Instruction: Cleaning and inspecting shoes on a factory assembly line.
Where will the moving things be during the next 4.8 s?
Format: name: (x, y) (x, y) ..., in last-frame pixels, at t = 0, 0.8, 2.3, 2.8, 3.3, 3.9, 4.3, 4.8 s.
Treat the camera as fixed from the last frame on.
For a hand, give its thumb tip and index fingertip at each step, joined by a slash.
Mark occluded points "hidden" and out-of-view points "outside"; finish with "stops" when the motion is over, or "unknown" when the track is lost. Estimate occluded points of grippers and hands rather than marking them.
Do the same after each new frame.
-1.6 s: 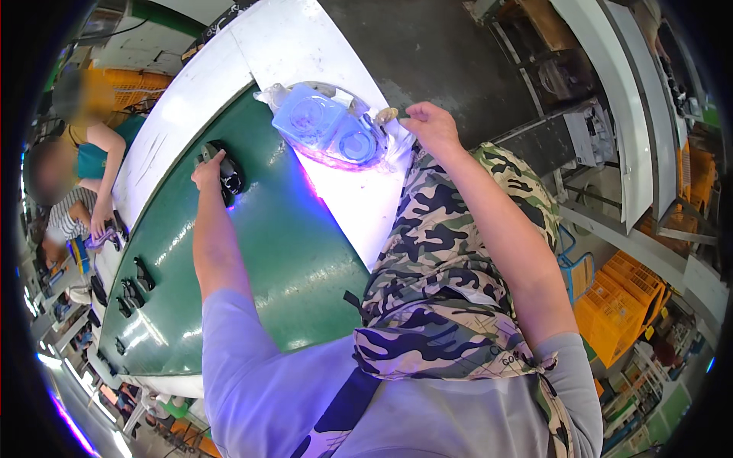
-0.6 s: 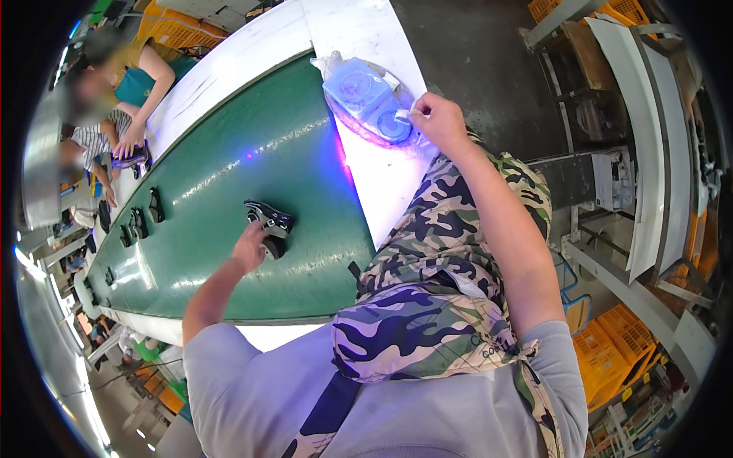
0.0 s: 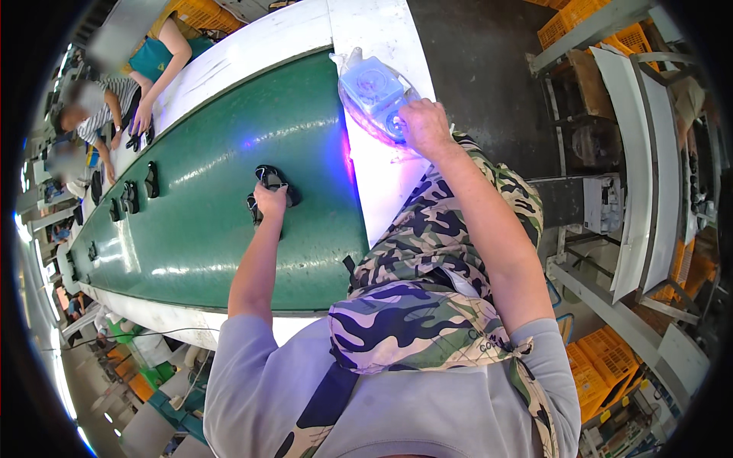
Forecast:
glossy black wedge shoe: (278, 185) (307, 176) (342, 194) (340, 182) (342, 203) (326, 188) (316, 169) (314, 153)
small hand tool with white cleaning cloth: (400, 120) (427, 125) (380, 144) (383, 141) (380, 123) (366, 114) (352, 111) (353, 136)
left hand: (285, 183)/(266, 184) (298, 168)/(311, 159) (332, 163)/(330, 140) (339, 187)/(340, 155) (347, 220)/(352, 179) (331, 178)/(347, 153) (317, 150)/(337, 141) (306, 130)/(325, 129)
right hand: (409, 123)/(408, 123) (429, 120)/(437, 123) (382, 144)/(392, 130) (385, 140)/(395, 126) (383, 119)/(398, 109) (373, 117)/(384, 106) (360, 113)/(370, 102) (360, 139)/(373, 126)

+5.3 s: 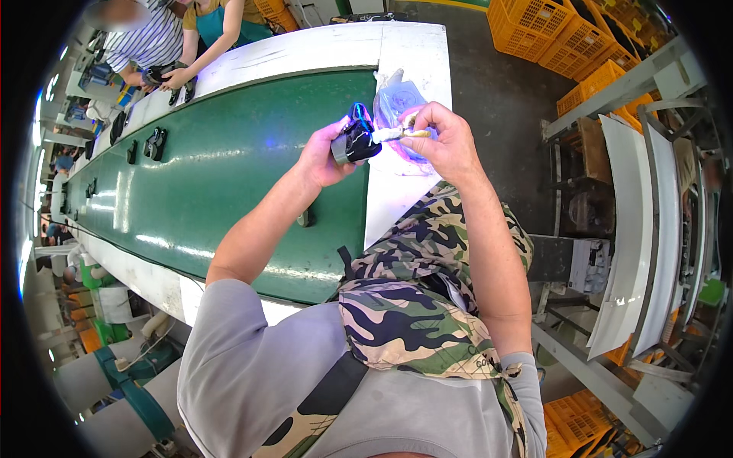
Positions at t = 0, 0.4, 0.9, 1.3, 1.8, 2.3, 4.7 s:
glossy black wedge shoe: (356, 136) (352, 136) (381, 120) (561, 145) (692, 208) (698, 229) (698, 229)
small hand tool with white cleaning cloth: (396, 134) (396, 134) (461, 130) (541, 209) (532, 209) (534, 207) (547, 176)
left hand: (345, 118)/(364, 123) (339, 125)/(363, 134) (363, 117)/(397, 122) (556, 107)/(562, 126) (695, 217)/(691, 192) (657, 266)/(674, 248) unknown
right hand: (405, 142)/(418, 132) (404, 143)/(419, 136) (459, 138)/(474, 138) (543, 213)/(543, 214) (534, 214)/(535, 216) (537, 212)/(538, 207) (556, 187)/(554, 184)

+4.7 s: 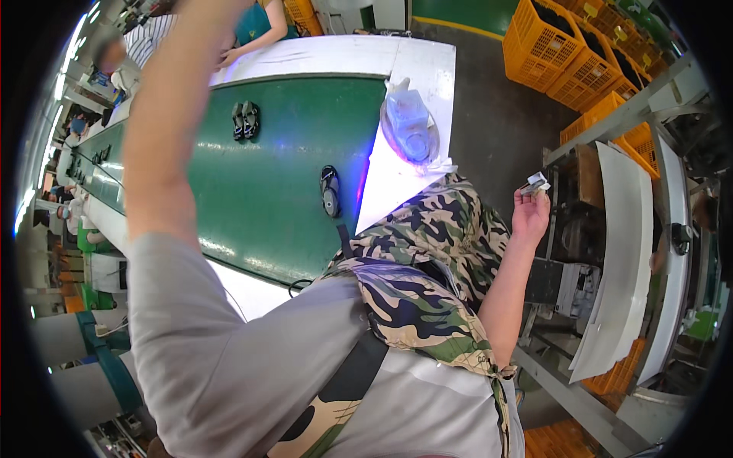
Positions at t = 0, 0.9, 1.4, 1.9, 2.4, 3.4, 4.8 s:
glossy black wedge shoe: (330, 190) (329, 187) (353, 141) (363, 143) (371, 137) (371, 159) (371, 146)
small hand tool with white cleaning cloth: (535, 184) (480, 172) (435, 128) (407, 113) (405, 125) (408, 121) (397, 153)
right hand: (543, 194)/(542, 192) (487, 171)/(492, 176) (439, 129)/(450, 130) (410, 115)/(421, 113) (410, 128)/(420, 125) (413, 124)/(424, 123) (401, 157)/(414, 152)

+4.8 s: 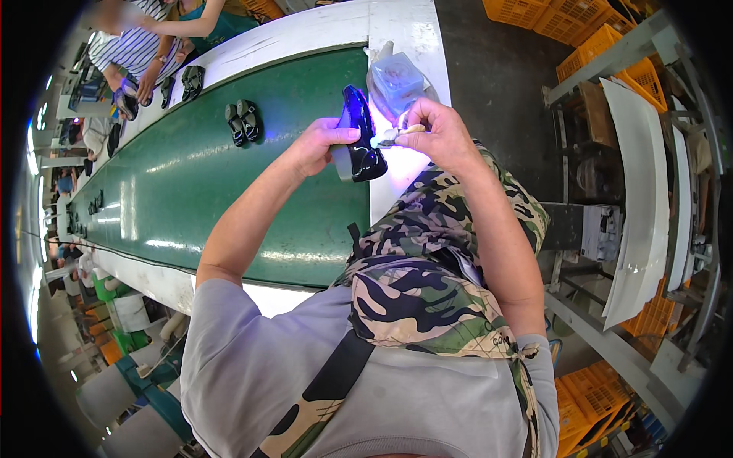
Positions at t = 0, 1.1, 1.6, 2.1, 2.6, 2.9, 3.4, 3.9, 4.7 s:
glossy black wedge shoe: (360, 136) (354, 146) (353, 131) (455, 95) hidden hidden hidden hidden hidden
glossy black wedge shoe: (250, 120) (250, 120) (250, 120) (250, 120) (250, 120) (250, 120) (250, 120) (250, 120) (282, 115)
small hand tool with white cleaning cloth: (393, 136) (391, 131) (400, 116) (512, 140) (531, 176) (534, 174) (535, 181) (529, 178) (460, 122)
left hand: (357, 134)/(365, 130) (341, 129)/(366, 133) (336, 123)/(373, 125) (446, 78)/(464, 82) unknown
right hand: (398, 140)/(411, 131) (403, 140)/(417, 132) (408, 126)/(423, 119) (515, 144)/(519, 148) (533, 180)/(535, 181) (537, 179)/(538, 181) (539, 187)/(542, 185) (537, 181)/(538, 180) (463, 123)/(468, 122)

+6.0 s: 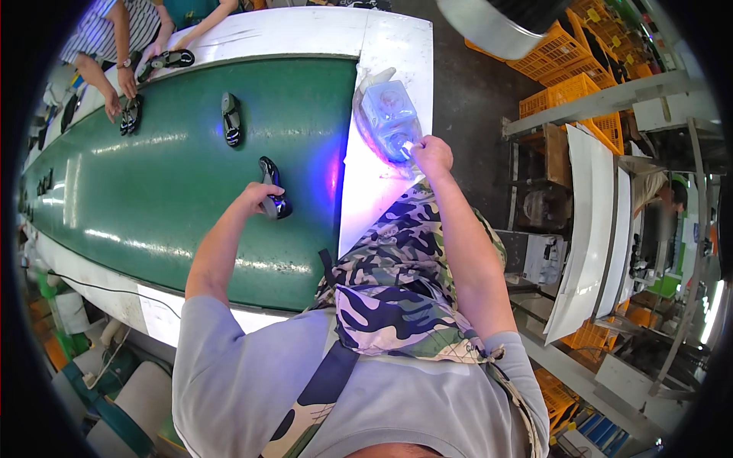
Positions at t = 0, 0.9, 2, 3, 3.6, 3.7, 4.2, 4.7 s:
glossy black wedge shoe: (274, 189) (379, 186) (388, 170) (366, 180) (366, 184) (366, 182) (363, 172) (369, 179)
small hand tool with white cleaning cloth: (410, 148) (410, 120) (409, 136) (402, 132) (393, 143) (390, 146) (385, 164) (395, 172)
left hand: (281, 194)/(275, 194) (352, 157)/(365, 133) (347, 151)/(374, 124) (340, 200)/(349, 169) (350, 191)/(359, 176) (349, 186)/(358, 172) (346, 166)/(355, 159) (352, 162)/(361, 162)
right hand: (418, 149)/(420, 147) (416, 123)/(425, 120) (414, 140)/(423, 135) (407, 139)/(418, 136) (396, 149)/(410, 146) (393, 152)/(406, 149) (386, 167)/(399, 163) (396, 176)/(407, 170)

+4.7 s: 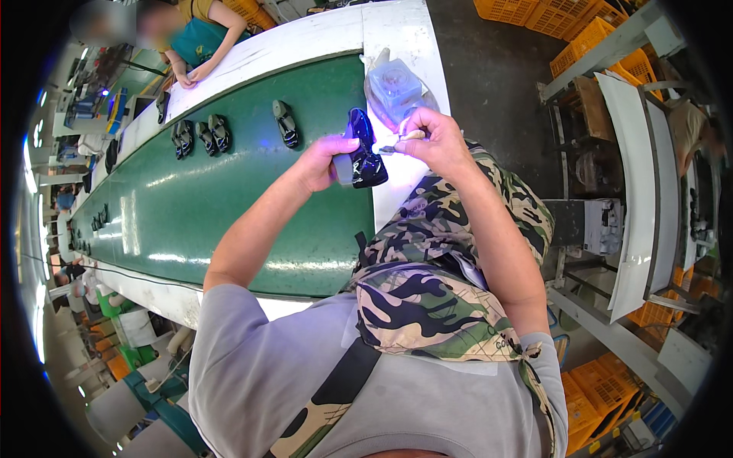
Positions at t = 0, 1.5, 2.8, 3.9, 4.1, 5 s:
small hand tool with white cleaning cloth: (395, 142) (405, 135) (539, 189) stops
right hand: (398, 145)/(407, 137) (414, 143)/(426, 138) (541, 190)/(544, 193) (544, 191)/(548, 193) (546, 195)/(548, 194) (552, 192)/(552, 190)

